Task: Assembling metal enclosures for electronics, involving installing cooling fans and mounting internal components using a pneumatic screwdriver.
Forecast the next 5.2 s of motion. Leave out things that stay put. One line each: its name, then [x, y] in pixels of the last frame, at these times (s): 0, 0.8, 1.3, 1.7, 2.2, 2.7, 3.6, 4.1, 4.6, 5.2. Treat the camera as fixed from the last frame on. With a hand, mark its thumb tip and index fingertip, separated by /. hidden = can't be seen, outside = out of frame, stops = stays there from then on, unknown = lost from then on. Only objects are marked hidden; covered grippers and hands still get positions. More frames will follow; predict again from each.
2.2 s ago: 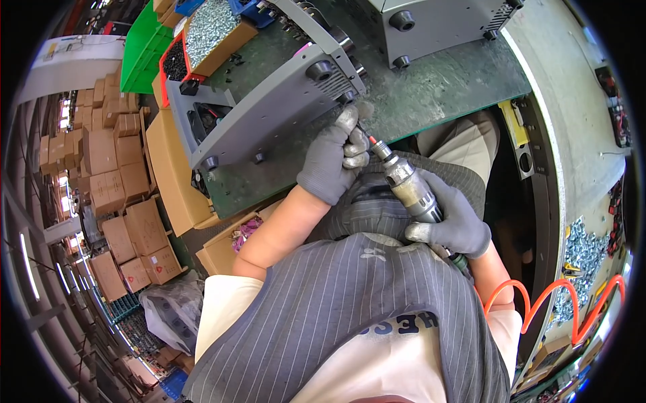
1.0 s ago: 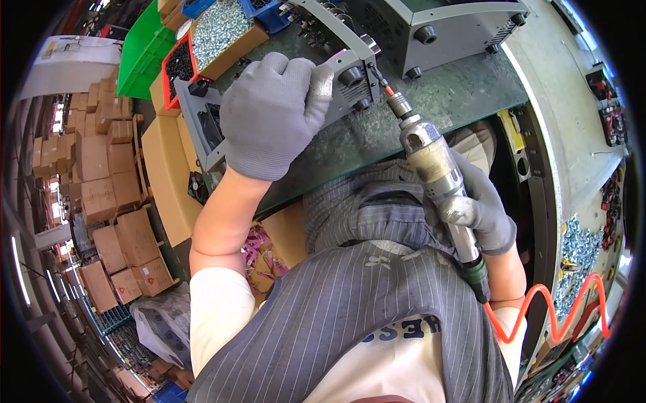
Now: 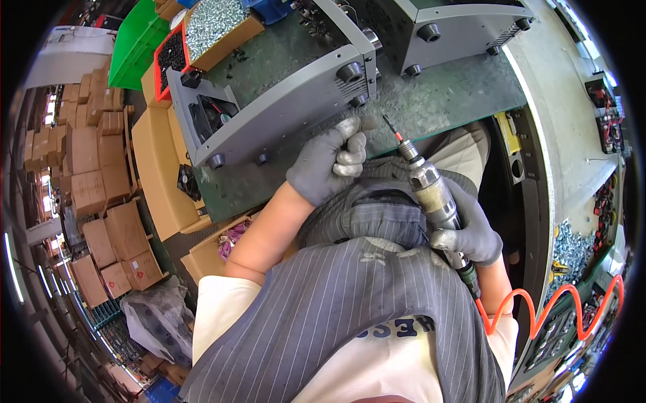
pneumatic screwdriver: [436, 201] [420, 204] [416, 206] [424, 178] [413, 170] [410, 169] [419, 174] [417, 175] [421, 173] [430, 173]
left hand: [351, 132]/[376, 125] [339, 115]/[366, 119] [356, 121]/[373, 130] [296, 30]/[300, 40] [345, 88]/[362, 76] [344, 84]/[358, 77] [347, 88]/[323, 82] [349, 90]/[329, 84] [349, 92]/[331, 85] [337, 96]/[325, 80]
right hand: [432, 245]/[427, 181] [424, 248]/[409, 184] [422, 253]/[406, 194] [416, 205]/[428, 138] [404, 198]/[411, 134] [399, 195]/[412, 131] [407, 207]/[411, 147] [407, 207]/[410, 148] [408, 208]/[413, 146] [432, 199]/[413, 149]

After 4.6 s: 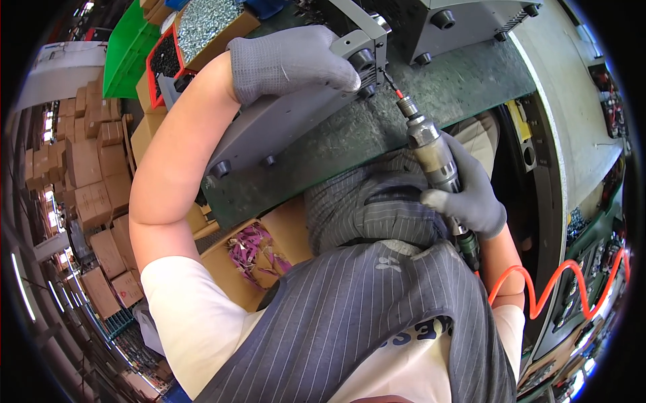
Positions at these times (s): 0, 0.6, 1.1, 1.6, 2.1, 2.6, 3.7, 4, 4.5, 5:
pneumatic screwdriver: [437, 167] [446, 167] [443, 169] [441, 159] [453, 173] [516, 202] [563, 174] [575, 166] stops
gray metal enclosure: [288, 106] [287, 105] [285, 105] [284, 97] [290, 94] [290, 94] [281, 72] [300, 44] outside hidden
gray metal enclosure: [464, 22] [464, 22] [464, 22] [464, 22] [464, 22] [464, 22] outside [576, 45] [609, 109] hidden
beige conveyor pallet board: [580, 116] [580, 116] [580, 116] [580, 116] [580, 116] [580, 116] [580, 116] [580, 116] [580, 116] [603, 105]
left hand: [360, 85]/[338, 78] [346, 90]/[330, 73] [340, 89]/[332, 74] [348, 83]/[338, 75] [147, 41]/[160, 47] [149, 67]/[146, 58] [134, 114]/[159, 90] [145, 36]/[180, 22] unknown
right hand: [427, 205]/[427, 138] [452, 195]/[428, 142] [443, 193]/[425, 136] [436, 191]/[421, 129] [450, 201]/[440, 151] [512, 221]/[512, 185] [481, 26]/[491, 2] unknown

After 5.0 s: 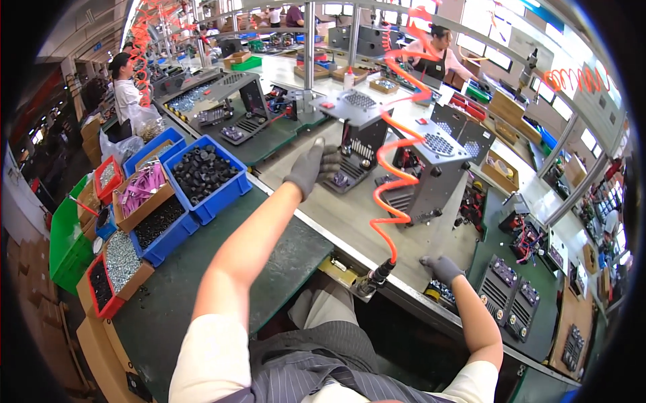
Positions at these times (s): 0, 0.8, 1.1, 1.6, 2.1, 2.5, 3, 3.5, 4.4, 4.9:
gray metal enclosure: [353, 136] [288, 102] [266, 90] hidden hidden hidden hidden hidden hidden hidden
gray metal enclosure: [429, 176] [323, 123] [261, 102] stops
beige conveyor pallet board: [389, 201] [312, 158] [265, 129] stops
green conveyor pallet board: [520, 277] [520, 277] [520, 277] [520, 277] [520, 277] [510, 266] [501, 261] [438, 220] [352, 179] [346, 180]
left hand: [324, 140]/[337, 149] [264, 227]/[265, 212] [260, 228]/[262, 214] [259, 228]/[260, 214] [258, 226]/[260, 213] [260, 226]/[262, 214] [263, 225]/[264, 216] unknown
right hand: [424, 261]/[431, 270] [324, 209]/[328, 199] [370, 200]/[380, 191] [426, 216]/[427, 208] [409, 220]/[408, 219] [476, 252]/[487, 247] [462, 242]/[464, 238] [435, 216]/[439, 212] [410, 233]/[412, 231] [406, 226]/[405, 222]

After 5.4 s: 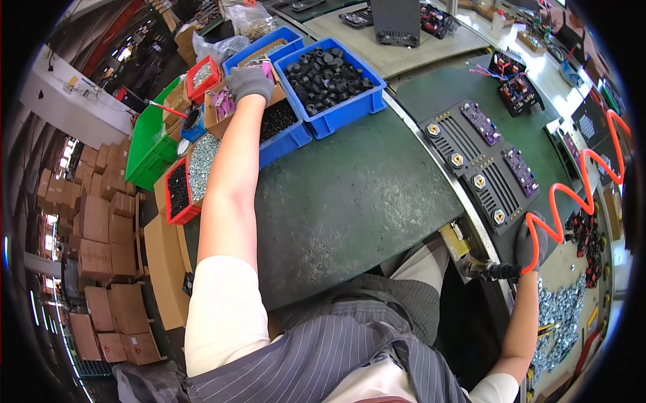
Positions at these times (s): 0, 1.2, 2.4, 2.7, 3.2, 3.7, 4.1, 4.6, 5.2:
green conveyor pallet board: [490, 141] [508, 153] [503, 148] stops
pink bent metal strip: hidden [374, 189] [380, 182] [378, 174] [427, 142] [450, 148] [451, 149] hidden hidden
pink bent metal strip: hidden [375, 205] [422, 177] stops
left hand: [266, 78]/[253, 77] [359, 226]/[352, 217] [371, 187]/[370, 175] [363, 184]/[360, 176] [437, 127]/[431, 121] [468, 133]/[461, 128] [464, 129]/[458, 122] [470, 133]/[462, 126] [469, 133]/[463, 126]
right hand: [529, 221]/[532, 213] [543, 218]/[546, 215] [533, 207]/[536, 192] [536, 196]/[533, 186] [488, 168]/[483, 153] [470, 161]/[466, 149] [492, 151]/[485, 143] [484, 153]/[478, 143] [483, 151]/[473, 139]

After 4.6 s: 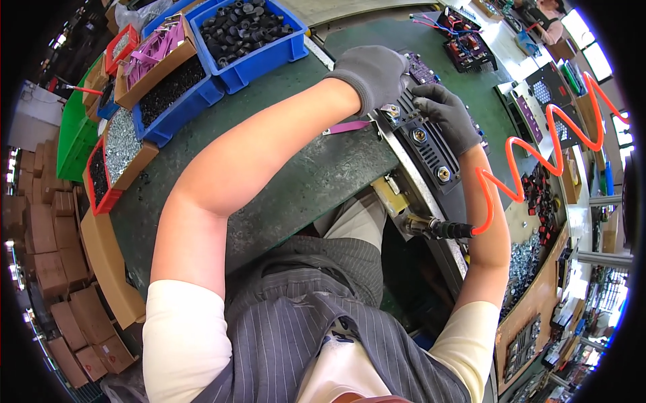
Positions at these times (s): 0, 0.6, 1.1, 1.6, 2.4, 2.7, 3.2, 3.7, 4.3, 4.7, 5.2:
pink bent metal strip: [348, 127] [348, 127] [348, 127] [348, 127] [348, 127] [348, 127] [350, 125] [290, 114] [127, 85] hidden hidden
left hand: [407, 79]/[398, 72] [406, 79]/[399, 72] [402, 80]/[398, 72] [404, 81]/[402, 73] [404, 82]/[404, 74] [394, 80]/[394, 59] [348, 132]/[344, 117] [293, 122]/[285, 113] [133, 80]/[129, 85] [124, 76]/[123, 87] [158, 58]/[167, 52]
right hand: [423, 102]/[416, 93] [422, 100]/[411, 88] [404, 115]/[397, 102] [398, 111]/[397, 103] [405, 103]/[410, 99] [402, 106]/[408, 100] [400, 122]/[412, 116] [457, 121]/[451, 118] [407, 117]/[420, 113] [408, 118]/[414, 113] [414, 122]/[415, 113]

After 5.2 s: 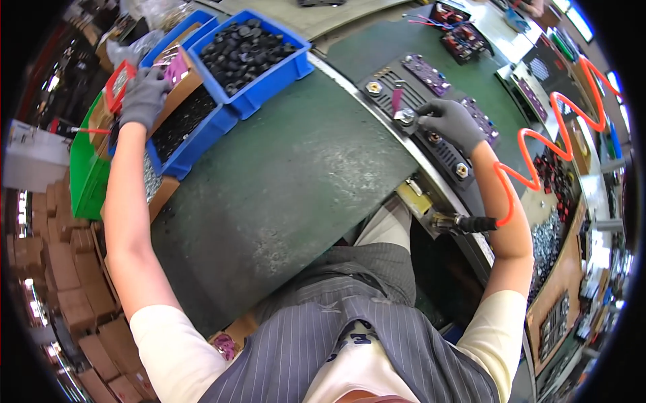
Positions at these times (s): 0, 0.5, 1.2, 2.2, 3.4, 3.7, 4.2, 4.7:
pink bent metal strip: hidden hidden [327, 135] [472, 158] hidden hidden [486, 162] [486, 162]
left hand: [163, 92]/[170, 84] [154, 97]/[156, 90] [320, 120]/[328, 106] [468, 156]/[468, 142] [465, 155]/[460, 141] [466, 155]/[463, 139] [370, 142]/[373, 127] [358, 148]/[361, 133]
right hand: [426, 123]/[425, 114] [429, 108]/[426, 98] [467, 92]/[454, 73] [471, 174]/[469, 156] [460, 156]/[469, 160] [458, 161]/[464, 154] [484, 162]/[487, 168] [526, 174]/[540, 165]

